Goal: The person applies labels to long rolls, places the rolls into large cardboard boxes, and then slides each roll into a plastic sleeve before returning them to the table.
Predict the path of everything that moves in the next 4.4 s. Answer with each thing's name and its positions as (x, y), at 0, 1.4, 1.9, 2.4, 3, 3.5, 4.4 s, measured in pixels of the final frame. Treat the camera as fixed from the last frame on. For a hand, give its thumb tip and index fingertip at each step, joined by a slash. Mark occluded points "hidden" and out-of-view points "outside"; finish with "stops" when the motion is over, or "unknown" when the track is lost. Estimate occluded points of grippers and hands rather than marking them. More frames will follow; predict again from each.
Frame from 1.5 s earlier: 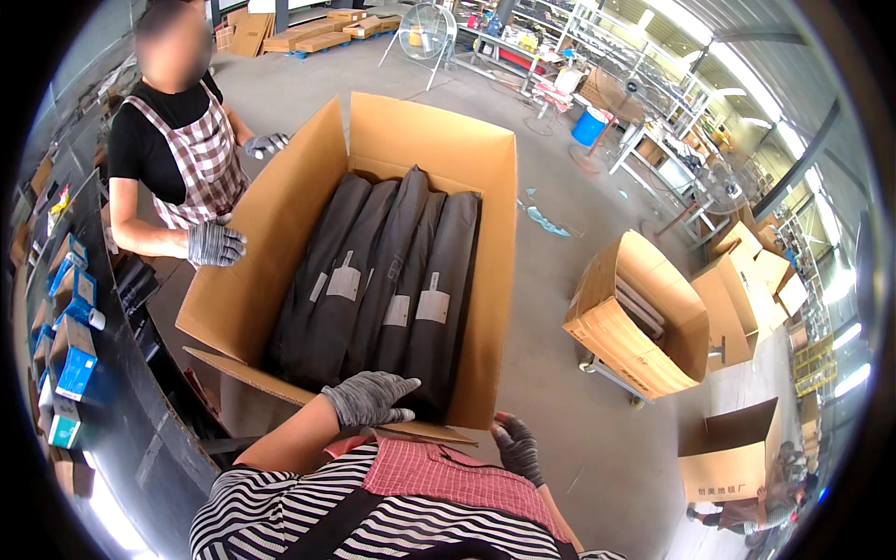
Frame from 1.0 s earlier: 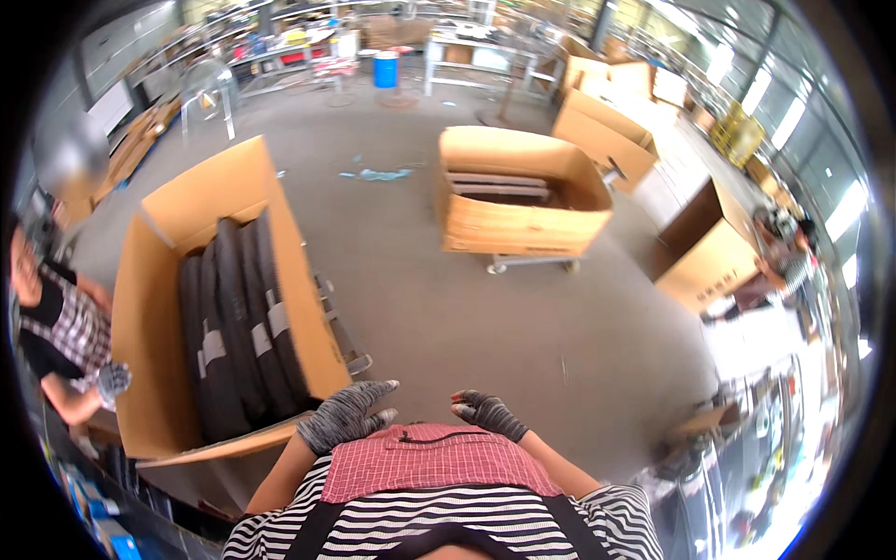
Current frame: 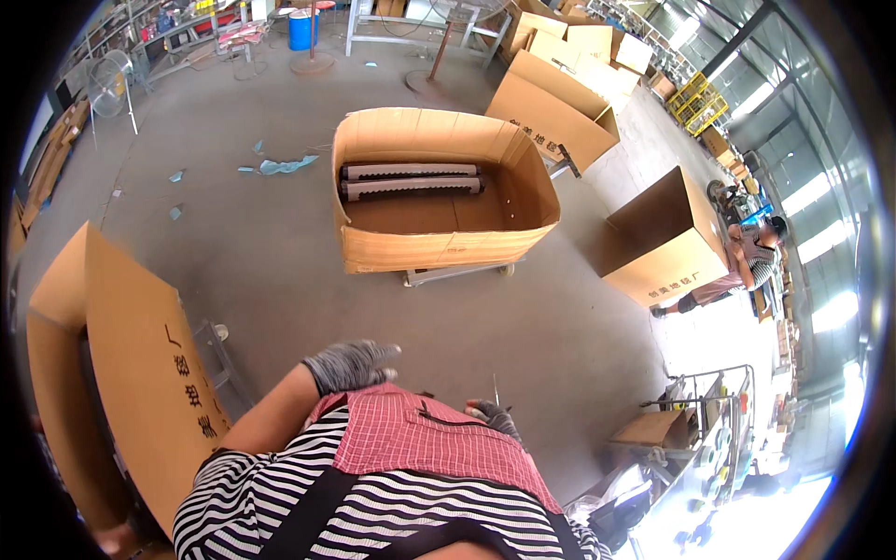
rolled mat in clear wrap: (410, 169) (406, 167) (409, 183) (392, 167) (399, 260) (471, 476) outside
rolled mat in clear wrap: (412, 186) (407, 191) (416, 215) (479, 175) (436, 125) (329, 281) outside
left hand: (393, 375)/(394, 352) (392, 176)/(391, 162) (389, 188)/(391, 173) (399, 161)/(389, 162) (450, 271)/(417, 287) (545, 464)/(510, 459) outside
right hand: (471, 411)/(470, 405) (429, 200)/(426, 188) (435, 229)/(432, 218) (480, 187)/(485, 187) (438, 179)/(423, 187) (456, 376)/(431, 385) outside

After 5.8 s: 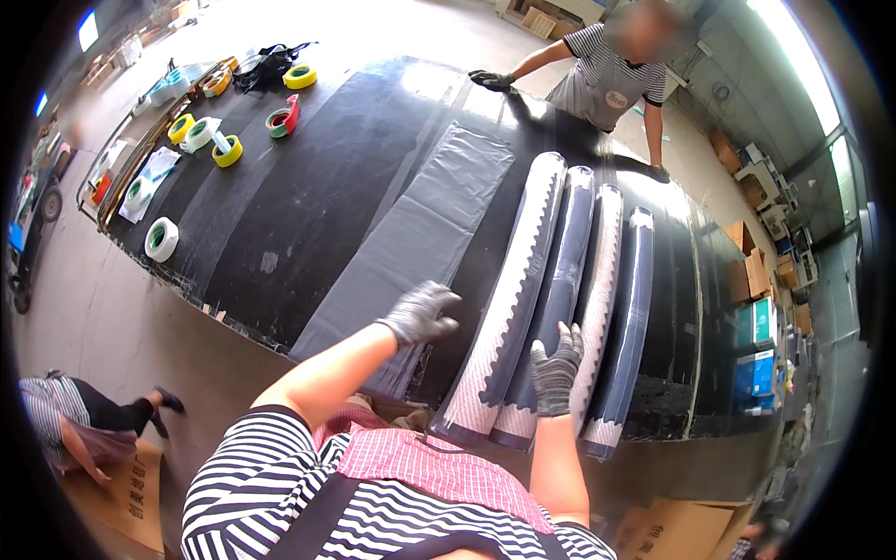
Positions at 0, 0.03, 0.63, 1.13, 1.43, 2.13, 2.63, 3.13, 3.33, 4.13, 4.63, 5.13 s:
rolled mat in clear wrap: (511, 294) (511, 294) (511, 294) (518, 294) (528, 314) (513, 345) (446, 420) (464, 428) (465, 429) (421, 313) (417, 315) hidden
gray plastic sleeve: (413, 252) (413, 252) (432, 217) (438, 213) (438, 213) (440, 234) (445, 224) (447, 224) (447, 230) (435, 157) (444, 169) (449, 209)
left hand: (445, 316)/(447, 293) (432, 308)/(434, 284) (409, 222)/(406, 202) (409, 316)/(430, 284) (401, 338)/(419, 311) (400, 339)/(400, 335) (420, 315)/(426, 317) (427, 326)/(431, 318) (419, 335)/(420, 293) (406, 236)/(406, 236) (404, 255)/(408, 256) (397, 328)/(398, 331)
right hand: (532, 345)/(559, 324) (535, 343)/(558, 323) (457, 234)/(471, 228) (500, 310)/(548, 287) (498, 340)/(555, 327) (499, 377)/(510, 351) (461, 532)/(494, 501) (477, 556)/(518, 512) (472, 547)/(502, 508) (408, 301)/(457, 286) (459, 260)/(461, 258) (451, 346)/(451, 343)

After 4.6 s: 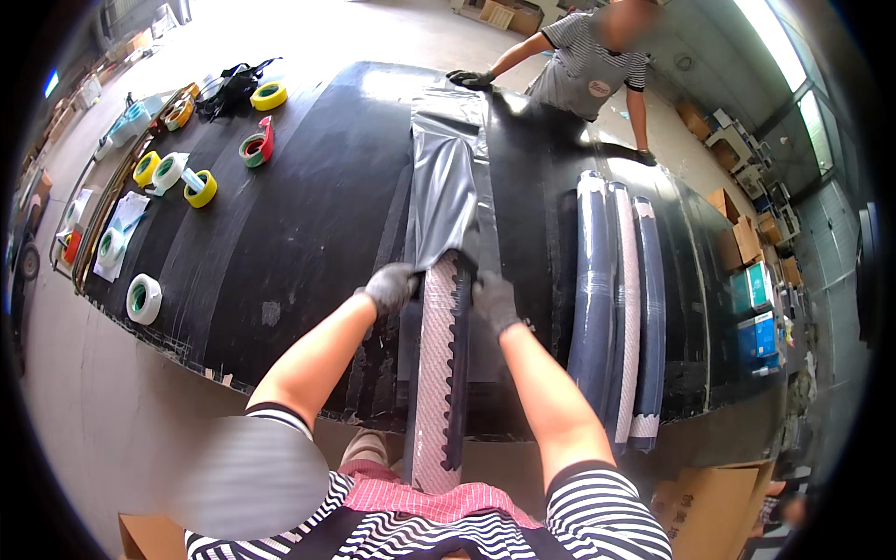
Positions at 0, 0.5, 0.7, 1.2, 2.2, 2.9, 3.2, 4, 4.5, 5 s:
rolled mat in clear wrap: (594, 297) (594, 297) (594, 297) (594, 297) (594, 297) (594, 297) (594, 297) (594, 297) (593, 305) (571, 355)
gray plastic sleeve: (447, 182) (467, 228) (469, 257) (454, 289) (456, 289) (455, 265) (459, 261) (403, 217) (322, 217) (309, 227)
gray plastic sleeve: (484, 245) (484, 245) (484, 245) (484, 245) (484, 245) (484, 245) (484, 245) (484, 245) (484, 245) (461, 273)
left hand: (417, 280)/(420, 281) (428, 365)/(427, 366) (429, 398)/(426, 402) (415, 436)/(420, 429) (404, 418)/(436, 407) (413, 365)/(417, 375) (423, 367)/(414, 372) (415, 365)/(387, 315) (318, 317)/(309, 279) (439, 402)/(444, 385)
right hand: (476, 279)/(477, 276) (489, 374)/(487, 370) (503, 398)/(499, 393) (434, 434)/(433, 424) (501, 421)/(485, 409) (500, 373)/(499, 379) (487, 365)/(491, 377) (396, 331)/(415, 315) (568, 366)/(616, 339) (554, 387)/(606, 357)

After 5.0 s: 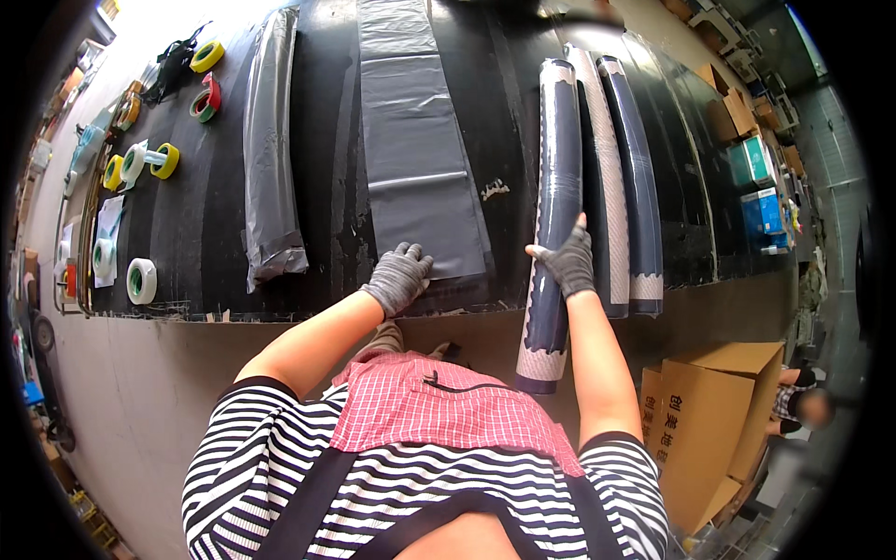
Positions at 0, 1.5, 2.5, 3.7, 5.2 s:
rolled mat in clear wrap: (557, 217) (512, 356) (419, 224) hidden hidden
gray plastic sleeve: (416, 147) (411, 127) (375, 65) (435, 150) (442, 165)
left hand: (424, 280)/(426, 262) (409, 252)/(389, 222) (369, 133)/(367, 129) (428, 291)/(431, 292) (413, 295)/(438, 276)
right hand: (542, 249)/(590, 212) (589, 455)/(555, 420) (411, 113)/(429, 113) (501, 285)/(504, 291) (534, 304)/(528, 288)

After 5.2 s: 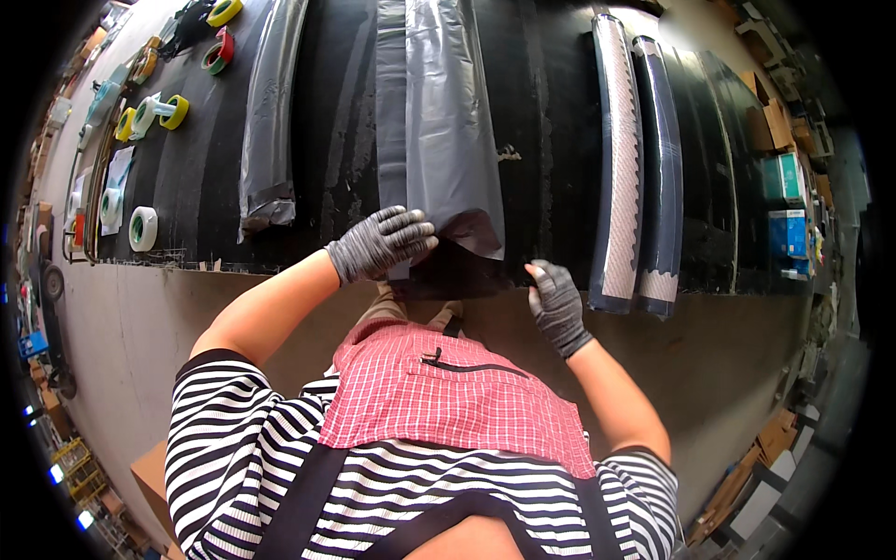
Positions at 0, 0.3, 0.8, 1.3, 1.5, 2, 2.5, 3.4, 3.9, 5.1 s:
rolled mat in clear wrap: (622, 157) (622, 157) (622, 157) (622, 157) (622, 157) (622, 157) (593, 176) (526, 317) (539, 346) (504, 234)
gray plastic sleeve: (454, 126) (450, 115) (442, 103) (435, 67) (411, 55) (311, 71) (307, 131) stops
gray plastic sleeve: (392, 126) (392, 126) (392, 126) (392, 126) (392, 126) (392, 126) (446, 93) (451, 100) (455, 99) (461, 67)
left hand: (403, 259)/(432, 242) (422, 263)/(442, 252) (414, 203)/(416, 218) (452, 192)/(416, 170) (437, 188)/(391, 159) (316, 191)/(311, 155) (461, 206)/(467, 169) (488, 222)/(494, 219) (489, 225)/(486, 220) (467, 204)/(459, 202)
right hand: (535, 287)/(530, 268) (495, 259)/(485, 253) (496, 200)/(498, 210) (444, 168)/(489, 148) (421, 162)/(457, 150) (539, 145)/(570, 121) (564, 228)/(621, 210) (567, 442)/(579, 406) (580, 476)/(597, 428) (500, 190)/(533, 169)

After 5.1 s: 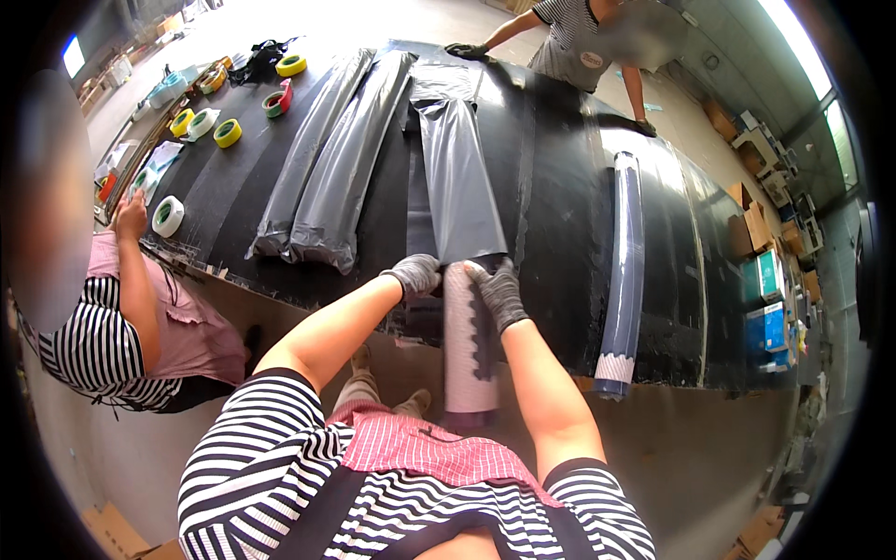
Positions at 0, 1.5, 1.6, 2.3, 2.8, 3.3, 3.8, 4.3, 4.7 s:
gray plastic sleeve: (455, 168) (433, 239) (432, 241) (439, 235) (441, 238) (440, 229) (448, 217) (442, 192) (409, 165)
left hand: (440, 279)/(434, 279) (404, 370)/(405, 365) (404, 370)/(406, 365) (405, 374)/(412, 360) (381, 355)/(395, 324) (411, 340)/(436, 333) (405, 303)/(411, 306) (445, 310)/(419, 275) (412, 285)/(378, 243)
right hand: (467, 268)/(500, 257) (460, 383)/(464, 382) (450, 379)/(452, 377) (417, 360)/(417, 355) (521, 453)/(524, 447) (480, 346)/(470, 339) (489, 306)/(488, 311) (464, 284)/(484, 270) (403, 254)/(414, 244)

